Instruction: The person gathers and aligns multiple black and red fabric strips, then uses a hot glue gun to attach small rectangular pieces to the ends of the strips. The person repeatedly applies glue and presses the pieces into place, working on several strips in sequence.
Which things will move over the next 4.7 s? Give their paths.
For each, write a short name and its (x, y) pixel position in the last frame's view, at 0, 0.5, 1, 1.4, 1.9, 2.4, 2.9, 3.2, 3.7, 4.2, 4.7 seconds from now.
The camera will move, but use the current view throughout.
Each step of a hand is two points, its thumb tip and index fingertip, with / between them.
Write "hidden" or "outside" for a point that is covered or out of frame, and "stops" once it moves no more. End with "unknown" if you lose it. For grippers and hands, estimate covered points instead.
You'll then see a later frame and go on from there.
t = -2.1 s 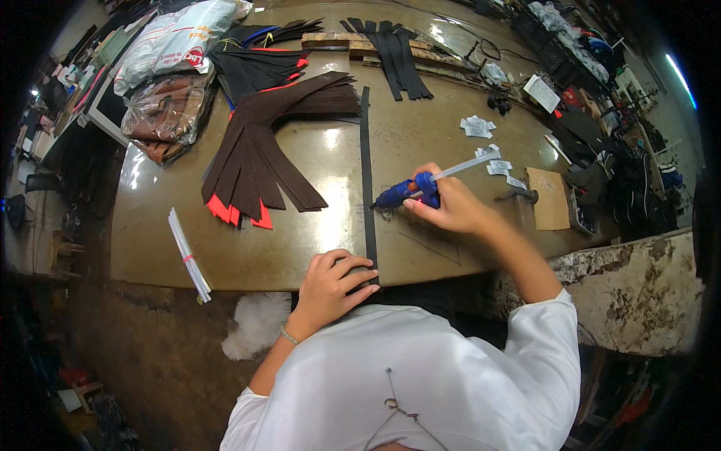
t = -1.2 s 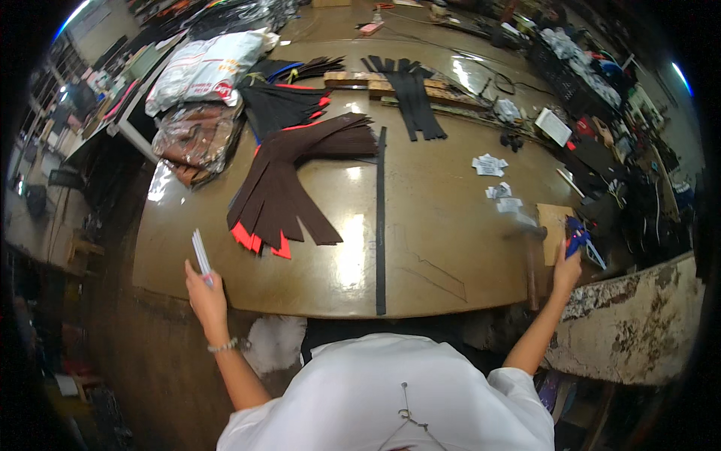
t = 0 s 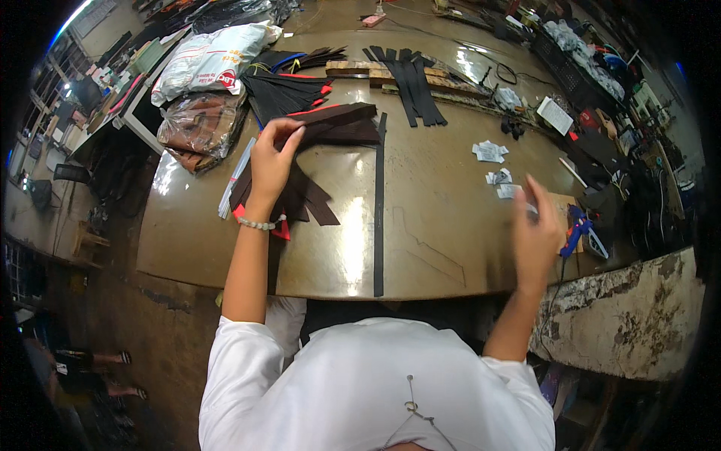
blue hot glue gun: (580, 225) (580, 225) (580, 225) (580, 225) (580, 225) (580, 225) (580, 225) (580, 225) (430, 199) (412, 201) (479, 200)
brown V-shaped fabric strap: (295, 126) (377, 213) (380, 218) stops
left hand: (303, 131)/(299, 126) (368, 213)/(364, 204) (370, 220)/(363, 212) (378, 276)/(375, 262) (380, 304)/(383, 296) (381, 302)/(384, 298) (367, 231)/(373, 221) (368, 233)/(378, 221) (367, 228)/(369, 219) stops
right hand: (518, 189)/(532, 175) (385, 212)/(386, 205) (394, 218)/(396, 212) (391, 220)/(394, 214) (390, 226)/(385, 214) (390, 232)/(381, 215) (399, 231)/(408, 215) (573, 232)/(590, 243) (428, 214)/(443, 186) (411, 216)/(427, 191) (477, 221)/(492, 208)

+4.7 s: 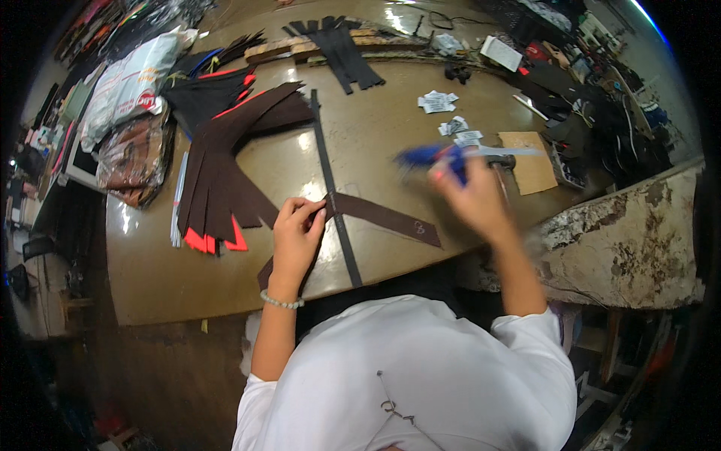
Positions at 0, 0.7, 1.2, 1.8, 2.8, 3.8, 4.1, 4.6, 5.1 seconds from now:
blue hot glue gun: (437, 157) (541, 164) stops
handful of small black labels: hidden hidden hidden hidden (578, 154) (395, 111) stops
left hand: (323, 213)/(322, 203) (318, 215)/(317, 208) (321, 218)/(321, 211) (321, 219)/(322, 209) (320, 217)/(320, 209) (319, 215)/(318, 209) (320, 217)/(321, 209) (324, 218)/(324, 209) (349, 241)/(347, 236)
right hand: (440, 180)/(453, 161) (527, 189)/(536, 173) (556, 144)/(563, 158) (547, 153)/(559, 158) (579, 139)/(573, 151) (394, 73)/(405, 62) (538, 120)/(541, 123) (531, 100)/(533, 100) (363, 237)/(351, 221)

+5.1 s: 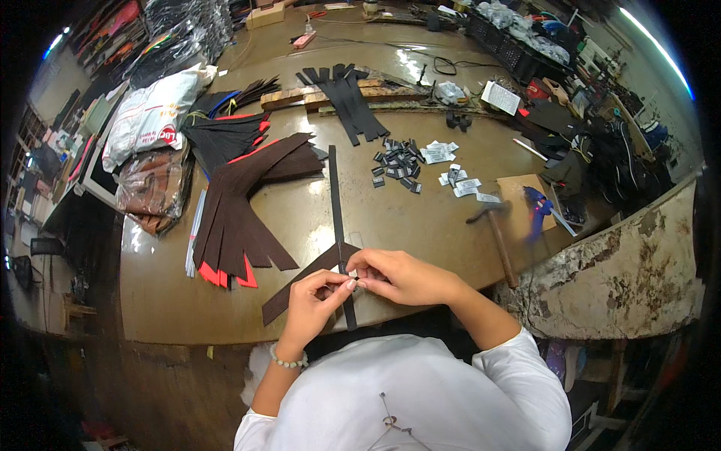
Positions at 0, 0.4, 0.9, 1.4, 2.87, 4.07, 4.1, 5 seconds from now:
wooden-handled hammer: (497, 231) (497, 231) (497, 231) (497, 231) (497, 231) (497, 222) (497, 223) (466, 222)
small black-and-white label: (354, 276) (354, 270) (354, 260) stops
left hand: (351, 285)/(350, 280) (343, 274)/(341, 269) (335, 288)/(333, 273) (348, 291)/(339, 266) (345, 263)/(341, 247) (335, 273)/(333, 255) (332, 276)/(329, 258) (349, 271)/(337, 265)
right hand: (363, 282)/(352, 267) (363, 270)/(358, 265) (356, 260)/(357, 251) (352, 256)/(355, 245) (362, 250)/(349, 243) (489, 222)/(506, 222) (491, 225)/(505, 227) (463, 231)/(472, 226)

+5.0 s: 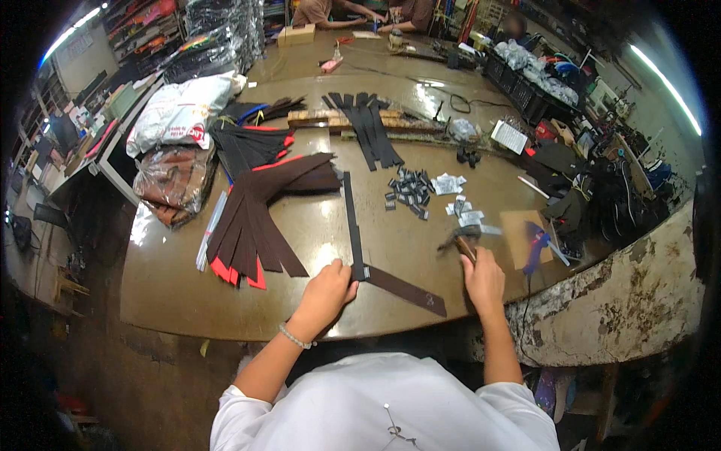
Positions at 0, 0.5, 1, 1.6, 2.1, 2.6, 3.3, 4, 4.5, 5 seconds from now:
blue hot glue gun: (537, 239) (537, 239) (537, 239) (537, 239) (537, 239) (537, 239) (497, 206) (388, 246) (433, 246) (538, 237)
long narrow black strip: (357, 257) (344, 242) (363, 254) (348, 278) (360, 298) stops
brown V-shaped fabric strap: (360, 273) (340, 257) (364, 276) (343, 267) (353, 272) (352, 270) (355, 262) stops
left hand: (354, 285)/(344, 279) (346, 268)/(349, 276) (356, 274)/(349, 272) (340, 274)/(336, 268) (341, 278)/(348, 266) (342, 274)/(348, 261) (342, 282)/(345, 269) (342, 280)/(346, 268) (341, 282)/(345, 269) (328, 281)/(331, 267)
right hand: (464, 258)/(473, 254) (347, 255)/(342, 258) (366, 275)/(362, 273) (349, 267)/(343, 251) (364, 291)/(356, 284) (418, 300)/(424, 293) (496, 226)/(507, 212) (390, 258)/(401, 234) (443, 259)/(445, 247) (515, 244)/(517, 244)

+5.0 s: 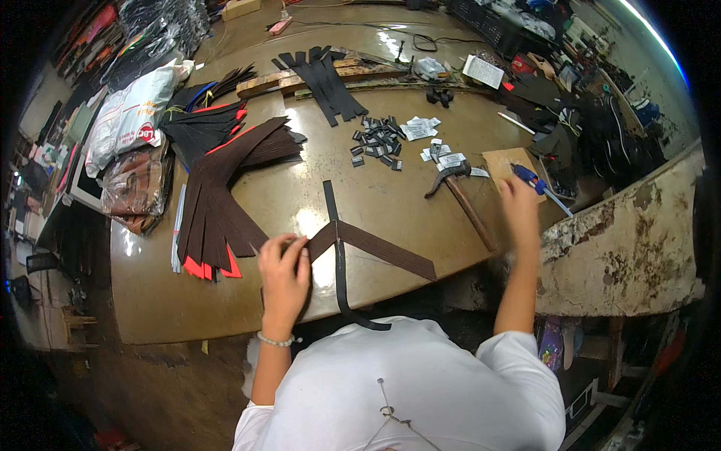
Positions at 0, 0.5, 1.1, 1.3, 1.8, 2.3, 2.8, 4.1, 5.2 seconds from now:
small black-and-white label: hidden hidden (313, 267) (318, 263) (312, 246) (331, 250) (314, 258) (317, 254) (303, 326)
small black-and-white label: hidden hidden hidden hidden (321, 244) (335, 249) (320, 270) (327, 262) (326, 331)
left hand: (304, 255)/(304, 239) (276, 247)/(272, 233) (321, 253)/(323, 242) (336, 251)/(337, 232) (325, 250)/(324, 245) (331, 257)/(321, 265) (317, 250)/(305, 258) (319, 246)/(329, 237) (295, 308)/(306, 302)
right hand: (504, 186)/(505, 185) (492, 171)/(492, 162) (501, 162)/(502, 155) (463, 177)/(462, 165) (331, 248)/(326, 247) (346, 234)/(343, 234) (325, 278)/(328, 273) (326, 266)/(327, 260) (306, 319)/(285, 288)

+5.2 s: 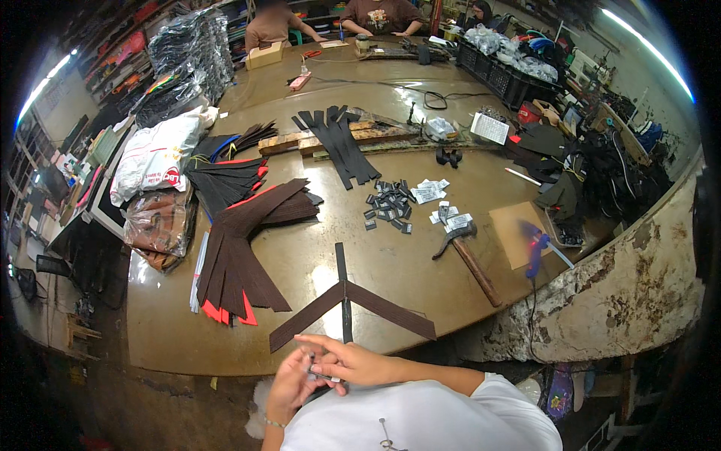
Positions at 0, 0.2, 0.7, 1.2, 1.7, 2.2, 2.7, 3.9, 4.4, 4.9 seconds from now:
small black-and-white label: (312, 373) (319, 374) (315, 304) (310, 294) (305, 302) (316, 308) (315, 303) (316, 333) (316, 322) hidden
small black-and-white label: (333, 379) (338, 375) (337, 300) (341, 290) (338, 289) (344, 296) (336, 293) (345, 324) (342, 308) (344, 290)
left hand: (306, 357)/(316, 352) (311, 368)/(319, 363) (332, 304)/(330, 292) (335, 293)/(332, 281) (333, 296)/(327, 293) (339, 301)/(338, 293) (329, 293)/(333, 285) (336, 324)/(335, 321) (336, 313)/(336, 308) (339, 292)/(332, 293)
right hand: (315, 367)/(297, 338) (322, 367)/(311, 341) (345, 307)/(340, 300) (350, 290)/(344, 282) (348, 298)/(340, 280) (350, 295)/(341, 286) (344, 299)/(342, 291) (346, 329)/(343, 320) (345, 310)/(341, 308) (347, 287)/(353, 286)

